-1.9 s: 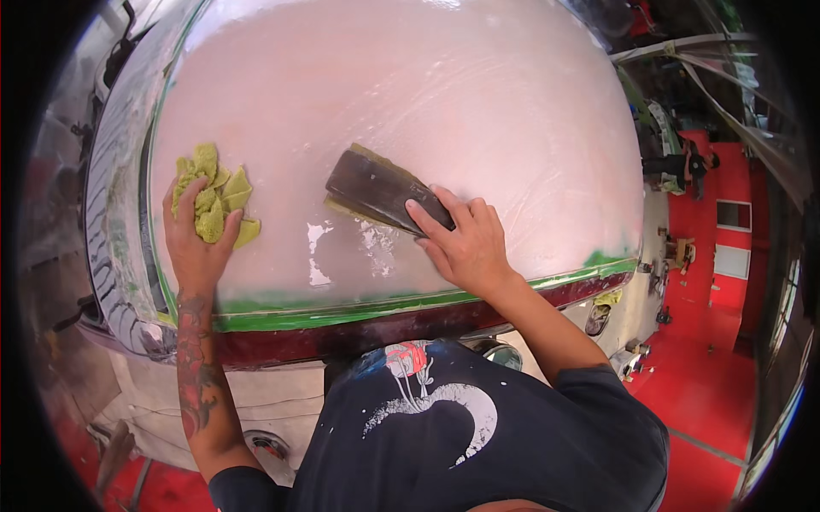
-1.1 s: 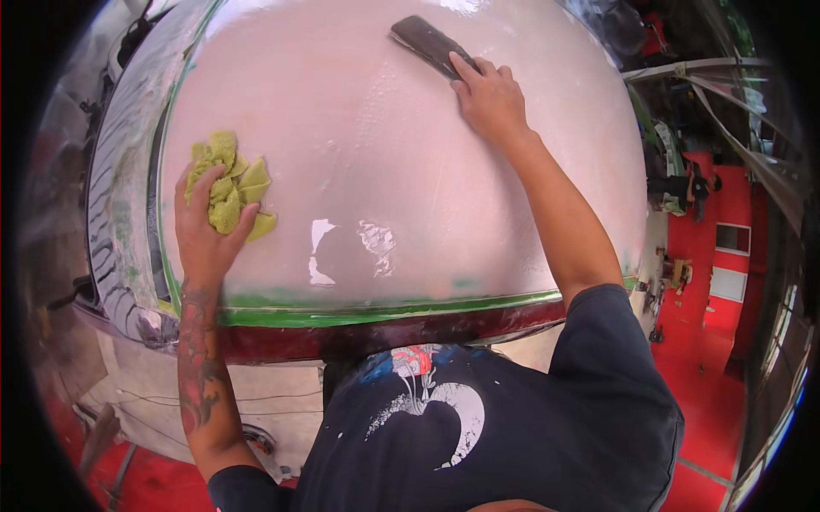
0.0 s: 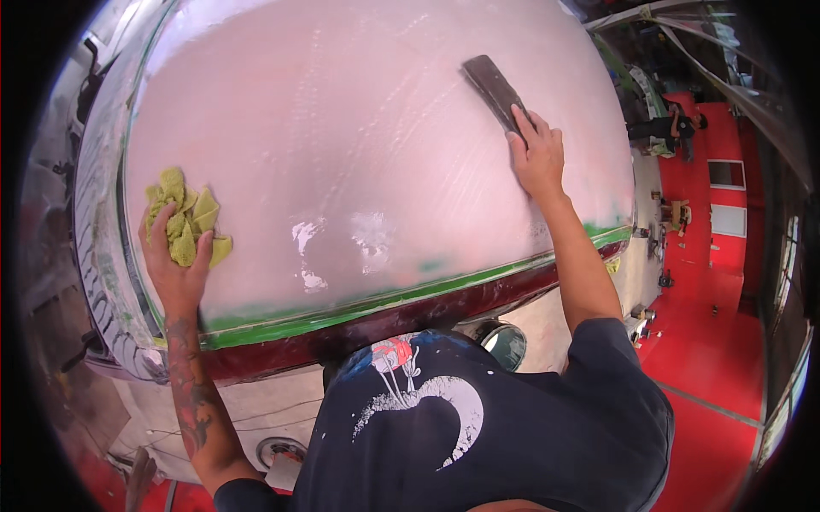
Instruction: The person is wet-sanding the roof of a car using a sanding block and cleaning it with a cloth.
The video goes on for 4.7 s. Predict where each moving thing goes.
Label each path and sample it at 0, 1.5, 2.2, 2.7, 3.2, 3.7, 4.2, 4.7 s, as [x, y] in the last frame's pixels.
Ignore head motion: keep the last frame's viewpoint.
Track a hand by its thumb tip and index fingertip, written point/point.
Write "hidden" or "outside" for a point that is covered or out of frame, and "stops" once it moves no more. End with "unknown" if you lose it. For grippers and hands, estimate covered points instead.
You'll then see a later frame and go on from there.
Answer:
dark sanding block with sandpaper: [497, 93] [336, 230] [501, 169] [499, 169] [457, 181] [428, 201] [405, 193] [440, 113]
left hand: [201, 234]/[172, 203] [189, 227]/[165, 200] [184, 230]/[160, 205] [180, 231]/[156, 206] [182, 230]/[156, 205] [185, 235]/[160, 210] [191, 235]/[165, 208] [197, 237]/[169, 208]
right hand: [512, 136]/[514, 108] [378, 272]/[362, 241] [503, 218]/[514, 189] [499, 220]/[509, 191] [473, 232]/[477, 201] [452, 251]/[450, 218] [434, 247]/[428, 211] [456, 164]/[458, 129]

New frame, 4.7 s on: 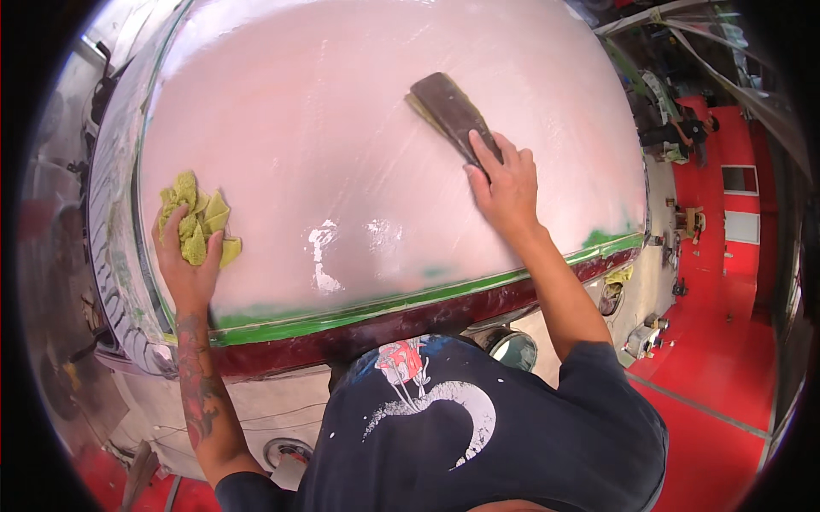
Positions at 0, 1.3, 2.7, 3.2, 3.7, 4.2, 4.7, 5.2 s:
dark sanding block with sandpaper: [454, 119] [385, 68] [477, 221] [499, 117] [565, 150] [589, 172] [588, 174] [556, 142]
right hand: [469, 171]/[472, 135] [421, 108]/[408, 77] [502, 264]/[499, 233] [510, 163]/[516, 134] [562, 182]/[573, 162] [578, 204]/[591, 186] [582, 205]/[595, 187] [560, 181]/[568, 157]

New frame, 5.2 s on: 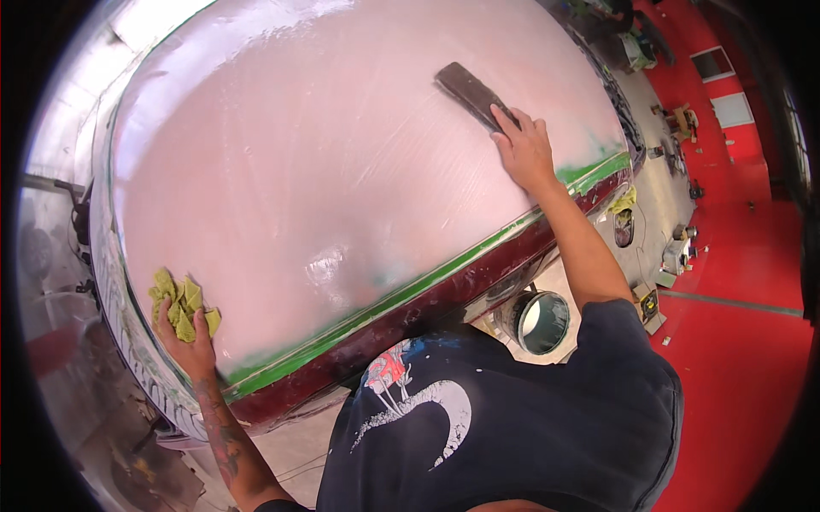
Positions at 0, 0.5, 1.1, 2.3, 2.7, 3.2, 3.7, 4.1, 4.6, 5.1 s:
dark sanding block with sandpaper: [475, 99] [443, 144] [413, 187] [300, 198] [248, 69] [291, 226] [259, 156] [306, 76] [341, 224] [357, 52]
left hand: [193, 313]/[165, 299] [192, 321]/[165, 306] [193, 324]/[165, 310] [209, 312]/[175, 300] [214, 310]/[177, 297] [212, 311]/[176, 298] [212, 310]/[177, 298] [212, 314]/[177, 301] stops
right hand: [496, 135]/[493, 108] [483, 178]/[466, 148] [456, 215]/[433, 190] [353, 218]/[323, 194] [288, 86]/[270, 69] [347, 226]/[303, 213] [310, 170]/[279, 151] [350, 93]/[328, 73] [394, 233]/[358, 211] [386, 80]/[378, 56]

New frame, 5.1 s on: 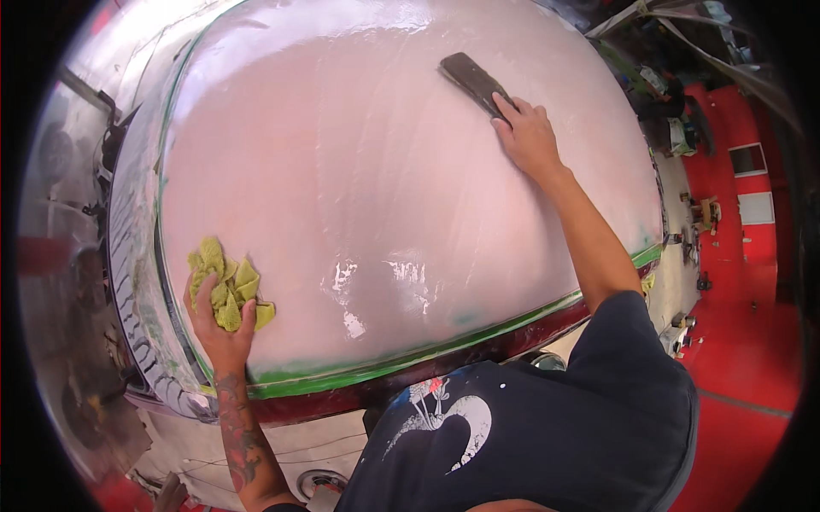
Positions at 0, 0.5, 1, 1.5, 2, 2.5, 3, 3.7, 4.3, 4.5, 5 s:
dark sanding block with sandpaper: [478, 86] [511, 44] [297, 71] [436, 22] [504, 38] [290, 64] [516, 40] [522, 59] [541, 109] [509, 148] [575, 189]
left hand: [245, 303]/[212, 274] [247, 312]/[210, 285] [247, 309]/[211, 281] [247, 308]/[211, 280] [244, 314]/[209, 289] [246, 309]/[211, 283] [245, 309]/[211, 283] [241, 307]/[208, 281] [234, 298]/[207, 273] [231, 295]/[204, 270] [230, 290]/[203, 265]
right hand: [497, 124]/[496, 98] [520, 70]/[522, 55] [332, 85]/[322, 69] [438, 45]/[443, 40] [502, 59]/[509, 48] [305, 83]/[302, 72] [513, 64]/[518, 53] [530, 88]/[534, 72] [545, 152]/[550, 127] [522, 193]/[529, 162] [571, 232]/[584, 208]

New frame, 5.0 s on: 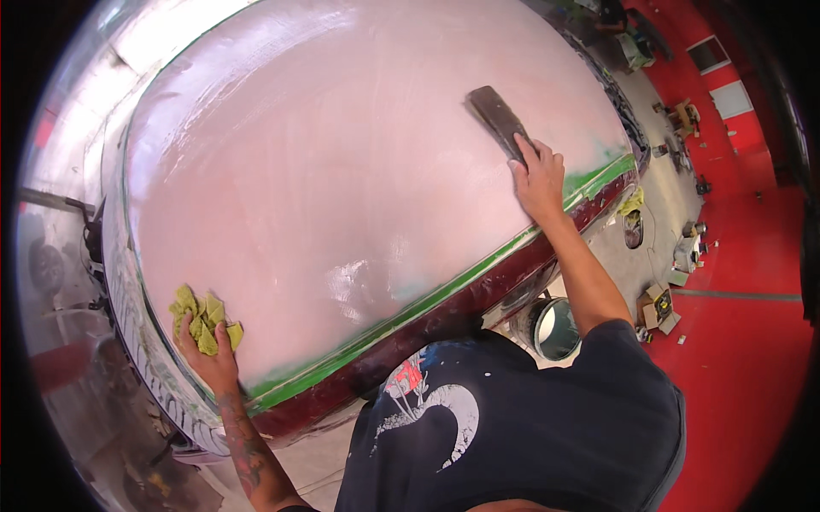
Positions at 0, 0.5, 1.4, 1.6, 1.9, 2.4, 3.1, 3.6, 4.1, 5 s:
dark sanding block with sandpaper: [501, 124] [513, 135] [325, 269] [302, 111] [306, 260] [269, 180] [260, 211] [248, 110] [261, 58] [288, 174]
right hand: [513, 168]/[517, 139] [519, 179]/[519, 151] [379, 268]/[340, 256] [346, 138]/[323, 117] [360, 251]/[319, 241] [318, 187]/[286, 171] [306, 205]/[275, 191] [285, 123]/[268, 107] [285, 74]/[275, 57] [337, 179]/[308, 159]

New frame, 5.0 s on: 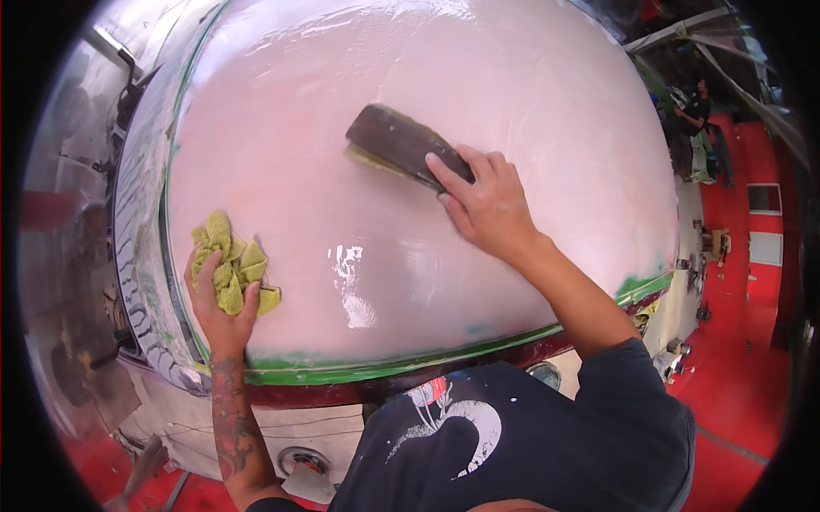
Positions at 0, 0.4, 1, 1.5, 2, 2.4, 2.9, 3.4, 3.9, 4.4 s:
dark sanding block with sandpaper: [406, 148] [450, 27] [531, 107] [534, 254] [579, 78] [535, 254] [576, 137] [581, 108] [512, 207] [531, 40]
left hand: [251, 283]/[219, 252] [254, 282]/[220, 250] [233, 286]/[203, 257] [218, 283]/[195, 253] [227, 290]/[197, 260] [219, 283]/[195, 254] [223, 281]/[201, 250] [216, 279]/[192, 250] [221, 285]/[193, 257] [232, 289]/[203, 258]
right hand: [453, 182]/[438, 148] [479, 61]/[473, 38] [563, 145]/[555, 115] [562, 277]/[558, 251] [590, 114]/[589, 93] [566, 279]/[563, 251] [584, 182]/[587, 156] [581, 146]/[585, 123] [542, 248]/[540, 212] [532, 71]/[533, 58]

